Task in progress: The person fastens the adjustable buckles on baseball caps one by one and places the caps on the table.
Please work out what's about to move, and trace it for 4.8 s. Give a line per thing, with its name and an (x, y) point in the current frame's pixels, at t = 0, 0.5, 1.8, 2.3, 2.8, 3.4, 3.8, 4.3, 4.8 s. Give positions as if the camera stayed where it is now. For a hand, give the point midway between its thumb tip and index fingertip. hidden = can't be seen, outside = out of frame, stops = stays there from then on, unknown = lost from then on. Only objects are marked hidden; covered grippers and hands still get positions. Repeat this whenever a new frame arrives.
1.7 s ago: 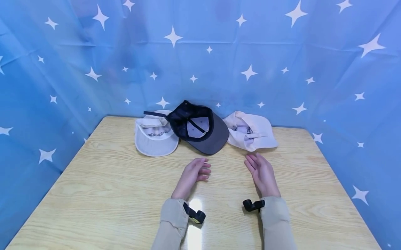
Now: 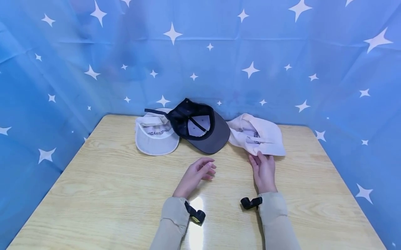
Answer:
pale pinkish-white baseball cap: (257, 135) (261, 137) (250, 131) (225, 136) (219, 140) (221, 140) (219, 140) (213, 143) (218, 144)
left hand: (217, 163) (217, 163) (218, 164) (218, 166) (215, 169) (213, 167) (209, 163) (213, 172) (215, 170)
right hand: (266, 149) (271, 152) (256, 157) (235, 159) (226, 162) (243, 153) (246, 153) (242, 155) (249, 154)

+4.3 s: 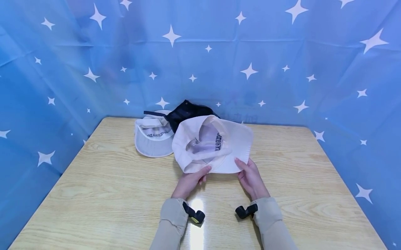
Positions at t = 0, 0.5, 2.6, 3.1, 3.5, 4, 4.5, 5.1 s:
pale pinkish-white baseball cap: (212, 144) (218, 145) (241, 162) (243, 159) (244, 158) (242, 160) (244, 155) (243, 156)
left hand: (213, 173) (214, 171) (215, 167) (215, 160) (214, 164) (213, 161) (215, 160) (227, 165)

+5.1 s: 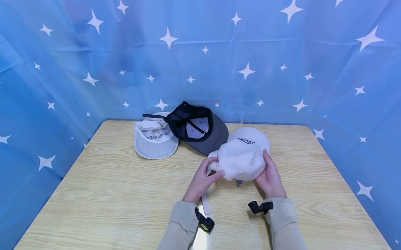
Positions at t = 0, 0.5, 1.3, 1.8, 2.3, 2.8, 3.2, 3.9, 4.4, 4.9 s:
pale pinkish-white baseball cap: (242, 156) (241, 160) (237, 159) (239, 155) (241, 151) (238, 150) (236, 150) (235, 150) (237, 145) (234, 144)
left hand: (226, 165) (227, 165) (219, 160) (213, 156) (224, 170) (237, 182) (234, 179) (231, 175) (220, 170) (213, 168)
right hand: (267, 148) (256, 160) (243, 181) (251, 165) (258, 154) (251, 155) (244, 167) (236, 175) (242, 165) (238, 163)

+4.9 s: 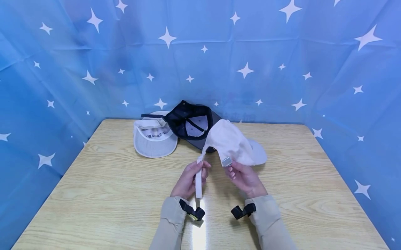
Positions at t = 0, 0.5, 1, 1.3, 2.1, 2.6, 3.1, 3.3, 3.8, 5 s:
pale pinkish-white baseball cap: (232, 143) (233, 144) (236, 142) (235, 141) (236, 137) (235, 137) (233, 143) (235, 147) (237, 151) (237, 151)
left hand: (211, 166) (219, 182) (224, 186) (219, 176) (221, 152) (221, 150) (218, 158) (220, 162) (224, 171) (223, 169)
right hand: (236, 162) (232, 161) (237, 157) (236, 159) (237, 151) (236, 150) (229, 158) (230, 163) (232, 169) (230, 170)

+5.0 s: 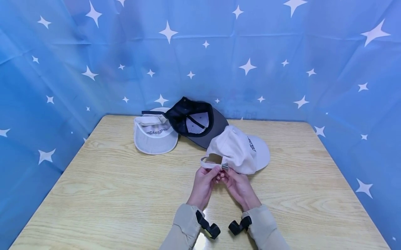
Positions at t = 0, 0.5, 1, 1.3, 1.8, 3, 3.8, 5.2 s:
right hand: (231, 168) (232, 167) (232, 167) (232, 167) (231, 168) (235, 167) (246, 161) (253, 167)

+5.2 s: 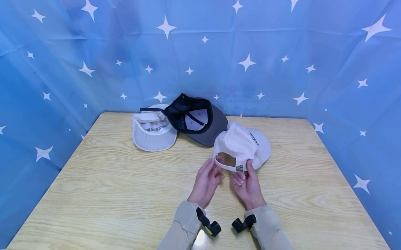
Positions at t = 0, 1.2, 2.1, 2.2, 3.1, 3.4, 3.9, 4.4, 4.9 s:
left hand: (222, 161) (225, 165) (232, 169) (232, 169) (230, 167) stops
right hand: (252, 164) (247, 169) (241, 169) (241, 169) (237, 168) stops

